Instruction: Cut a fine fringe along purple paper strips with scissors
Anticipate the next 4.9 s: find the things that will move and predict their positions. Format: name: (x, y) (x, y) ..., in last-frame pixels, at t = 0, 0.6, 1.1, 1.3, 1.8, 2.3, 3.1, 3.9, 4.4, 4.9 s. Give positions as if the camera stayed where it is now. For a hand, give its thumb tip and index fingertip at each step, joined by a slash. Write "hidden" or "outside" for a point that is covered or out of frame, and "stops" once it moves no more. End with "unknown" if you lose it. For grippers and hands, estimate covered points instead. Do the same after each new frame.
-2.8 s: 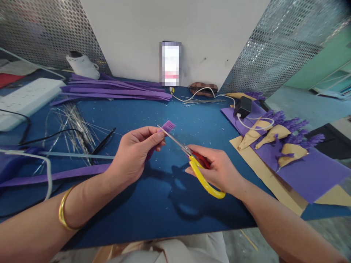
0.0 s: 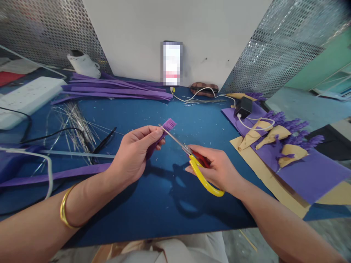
long purple paper strip: (92, 169) (90, 170) (87, 171) (88, 171) (89, 171) (89, 171) (88, 172) (85, 173) (84, 172) (87, 172)
right hand: (185, 168)/(185, 157) (185, 169)/(183, 157) (187, 169)/(182, 152) (185, 169)/(183, 149) (185, 169)/(182, 151) (185, 169)/(183, 156) (185, 169)/(183, 158) (186, 170)/(182, 158) (185, 168)/(181, 155) (183, 170)/(183, 150)

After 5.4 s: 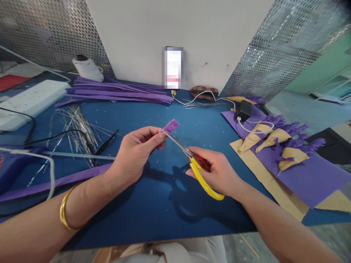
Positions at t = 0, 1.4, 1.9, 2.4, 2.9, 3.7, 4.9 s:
long purple paper strip: (92, 172) (91, 173) (86, 175) (86, 175) (89, 174) (86, 175) (72, 179)

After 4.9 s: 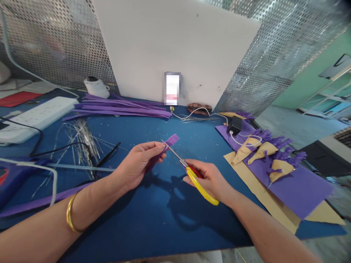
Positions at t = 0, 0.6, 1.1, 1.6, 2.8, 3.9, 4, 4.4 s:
yellow-handled scissors: (187, 168) (187, 163) (185, 159) (190, 167) stops
long purple paper strip: (82, 188) (173, 137) (168, 137) (173, 143) stops
right hand: (181, 180)/(180, 172) (182, 173)/(186, 172) (181, 169)/(181, 166) (187, 178)/(182, 161) (185, 179)/(182, 162) (186, 178)/(182, 163) stops

